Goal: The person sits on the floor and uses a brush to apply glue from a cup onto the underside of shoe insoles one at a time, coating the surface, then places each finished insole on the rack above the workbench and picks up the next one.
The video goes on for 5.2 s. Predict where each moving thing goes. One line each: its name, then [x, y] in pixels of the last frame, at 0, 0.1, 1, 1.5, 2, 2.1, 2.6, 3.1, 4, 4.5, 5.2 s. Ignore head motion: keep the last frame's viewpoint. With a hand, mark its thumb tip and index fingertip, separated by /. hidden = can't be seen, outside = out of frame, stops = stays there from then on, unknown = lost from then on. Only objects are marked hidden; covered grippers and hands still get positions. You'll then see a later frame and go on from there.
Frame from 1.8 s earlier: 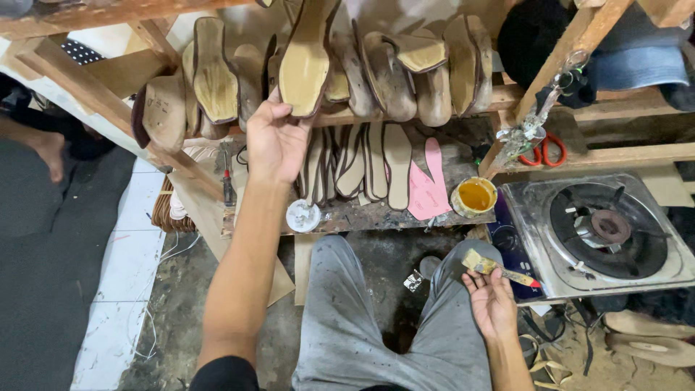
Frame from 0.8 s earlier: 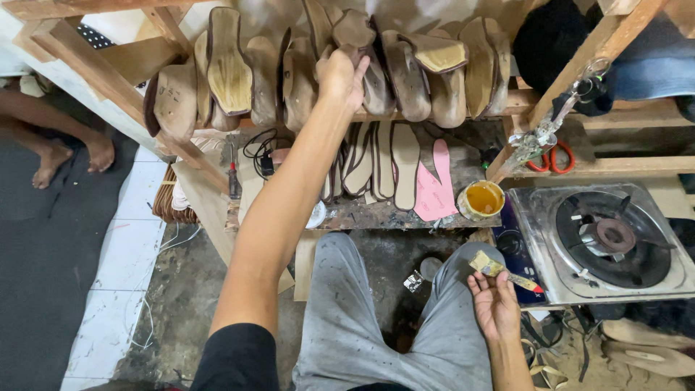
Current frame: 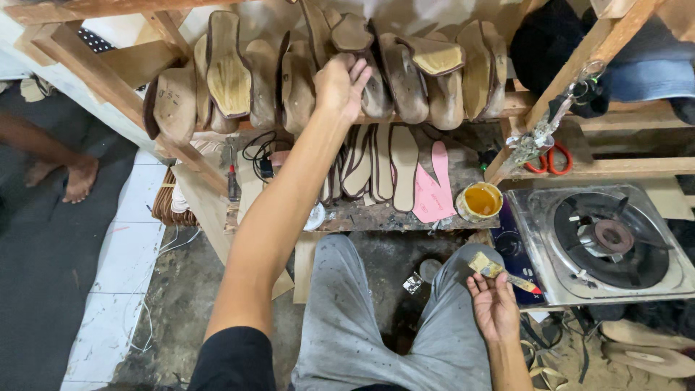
glue brush with red-tipped handle: [504, 276] [505, 275] [500, 275] [491, 272] [497, 271] [505, 263] [494, 195] [499, 201] [446, 238] [415, 300] [444, 290]
tan insole with brown edging: [404, 166] [404, 166] [418, 172] [414, 173] [414, 198] [403, 225] [370, 286] [378, 277] [401, 252] [381, 228] [376, 226]
left hand: [349, 49]/[354, 47] [350, 73]/[343, 63] [412, 185]/[393, 157] [430, 191]/[393, 157] [410, 206]/[415, 180] [391, 242]/[402, 204] [343, 294]/[372, 249] [364, 269]/[378, 230] [387, 237]/[411, 211] [373, 224]/[369, 188] [364, 220]/[378, 201]
right hand: [506, 271]/[493, 264] [507, 270]/[493, 263] [496, 269]/[487, 268] [490, 265]/[480, 264] [499, 264]/[487, 263] [506, 254]/[495, 256] [484, 202]/[492, 201] [492, 210]/[500, 209] [427, 242]/[424, 235] [396, 301]/[396, 289] [424, 287]/[422, 279]

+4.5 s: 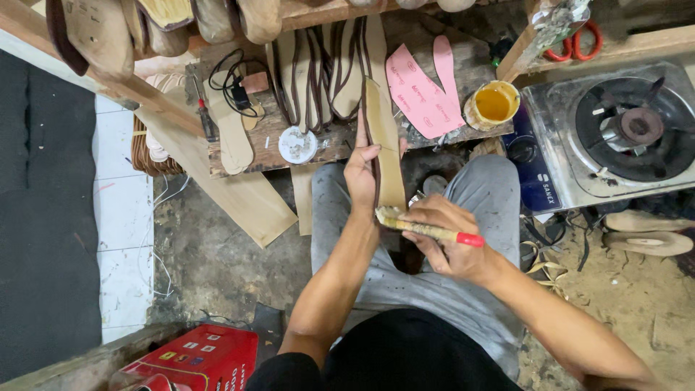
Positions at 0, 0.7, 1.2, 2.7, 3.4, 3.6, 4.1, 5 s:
glue brush with red-tipped handle: [430, 229] [462, 215] [500, 102] [450, 174] [441, 185] [428, 225] [532, 156] [530, 169]
tan insole with brown edging: [383, 152] [376, 150] [360, 196] [393, 166] [380, 148] [365, 148] [461, 183] [457, 100]
left hand: [374, 148]/[364, 105] [363, 145]/[376, 120] [313, 183]/[351, 152] [370, 158]/[397, 128] [355, 146]/[373, 116] [342, 144]/[348, 110] [409, 185]/[445, 188] [408, 186]/[414, 153]
right hand: [409, 233]/[407, 220] [439, 214]/[436, 205] [500, 110]/[503, 104] [423, 181]/[420, 173] [423, 187]/[423, 177] [412, 225]/[412, 216] [530, 151]/[509, 135] [541, 167]/[519, 153]

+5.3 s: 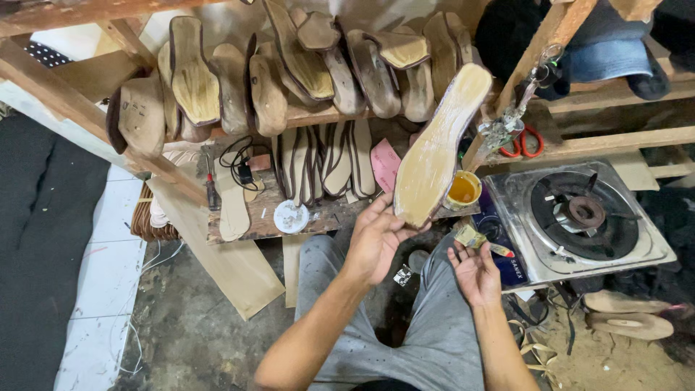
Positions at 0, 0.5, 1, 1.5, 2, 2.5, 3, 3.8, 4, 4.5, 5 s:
glue brush with red-tipped handle: [483, 242] [485, 243] [485, 244] [475, 241] [466, 238] [472, 241] [477, 243] [486, 233] [503, 193] [472, 184] [467, 189]
tan insole with brown edging: [440, 147] [447, 56] [419, 85] stops
tan insole with brown edging: [338, 163] [338, 163] [338, 163] [338, 163] [338, 163] [338, 163] [344, 163] [338, 179] [341, 228] [345, 256] [387, 259]
left hand: [399, 220]/[408, 192] [404, 101]/[421, 85] [395, 136]/[401, 124] [279, 214]/[276, 198] [311, 179]/[309, 162] [370, 161]/[324, 133] [368, 166]/[325, 147] [338, 201]/[333, 165] [321, 239]/[340, 198] [324, 244]/[348, 225] [374, 241]/[391, 211]
right hand: [490, 238]/[474, 229] [492, 239]/[476, 232] [491, 240]/[477, 234] [483, 239]/[467, 233] [471, 233]/[456, 228] [479, 237]/[465, 232] [483, 239]/[469, 233] [483, 225]/[476, 225] [485, 194]/[485, 190] [469, 192]/[476, 190] [448, 197]/[448, 192]

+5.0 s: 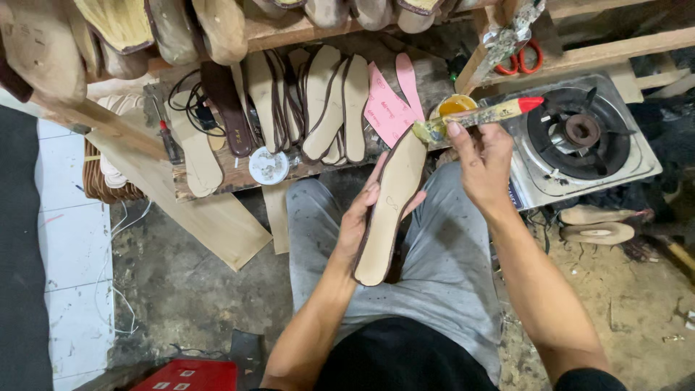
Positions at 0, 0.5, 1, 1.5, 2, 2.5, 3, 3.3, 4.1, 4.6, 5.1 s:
glue brush with red-tipped handle: [478, 116] [423, 178] [429, 250] [421, 220] [476, 107] [472, 117] [443, 156] [411, 207] [407, 237] [466, 196] [536, 175]
tan insole with brown edging: [391, 206] [388, 180] [361, 157] [359, 163] [325, 175] [360, 216] [383, 198] [380, 181] [349, 172] [432, 171] [506, 151]
left hand: [376, 187]/[390, 150] [354, 157]/[385, 135] [341, 148]/[346, 111] [340, 151]/[353, 122] [292, 198]/[320, 159] [334, 203]/[359, 169] [360, 197]/[392, 157] [350, 172]/[379, 143] [330, 168]/[322, 136] [406, 176]/[416, 140] [422, 143]/[434, 129]
right hand: [456, 127]/[453, 122] [403, 187]/[399, 181] [399, 248]/[395, 237] [401, 226]/[397, 220] [466, 117]/[470, 111] [459, 128]/[472, 129] [422, 166]/[417, 160] [393, 217]/[387, 210] [398, 242]/[392, 232] [469, 201]/[454, 187] [538, 177]/[520, 162]

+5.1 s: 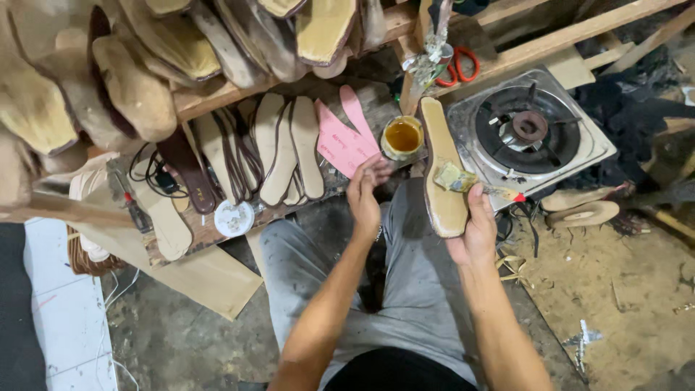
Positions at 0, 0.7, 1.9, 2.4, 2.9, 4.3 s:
glue brush with red-tipped handle: [478, 186] [586, 18] [511, 140] [461, 145] [406, 133] [358, 237]
tan insole with brown edging: [443, 168] [551, 36] [554, 22] stops
tan insole with brown edging: [306, 147] [306, 147] [306, 147] [296, 144] [308, 246] [329, 227]
left hand: [368, 172]/[378, 156] [377, 153]/[368, 132] [373, 162]/[370, 147] [320, 154]/[291, 129] [277, 234]/[307, 201] [292, 210]/[315, 178]
right hand: [479, 189]/[462, 175] outside [512, 142]/[505, 143] [444, 149]/[442, 143] [405, 145]/[410, 140] [343, 253]/[336, 245]

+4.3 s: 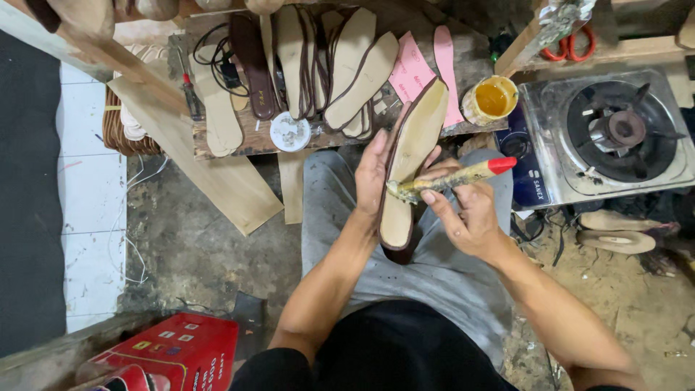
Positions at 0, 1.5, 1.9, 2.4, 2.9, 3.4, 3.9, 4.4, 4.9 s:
glue brush with red-tipped handle: [452, 179] [506, 91] [511, 100] [464, 141] [437, 216] [430, 214] [487, 174] [493, 184] [629, 213]
tan insole with brown edging: [412, 163] [348, 161] [384, 177] [409, 163] [388, 150] [375, 141] [374, 126] [418, 126] [574, 134]
left hand: [384, 133]/[414, 107] [310, 152]/[355, 117] [359, 166]/[385, 132] [382, 149]/[419, 122] [369, 146]/[388, 110] [353, 139]/[361, 102] [352, 136]/[347, 87] [398, 133]/[390, 84] [407, 140]/[404, 111]
right hand: [429, 191]/[424, 181] [497, 105]/[508, 105] [498, 112]/[506, 117] [438, 149]/[438, 141] [414, 218]/[409, 209] [412, 220]/[404, 210] [483, 182]/[474, 178] [462, 194]/[491, 164] [587, 210]/[626, 199]

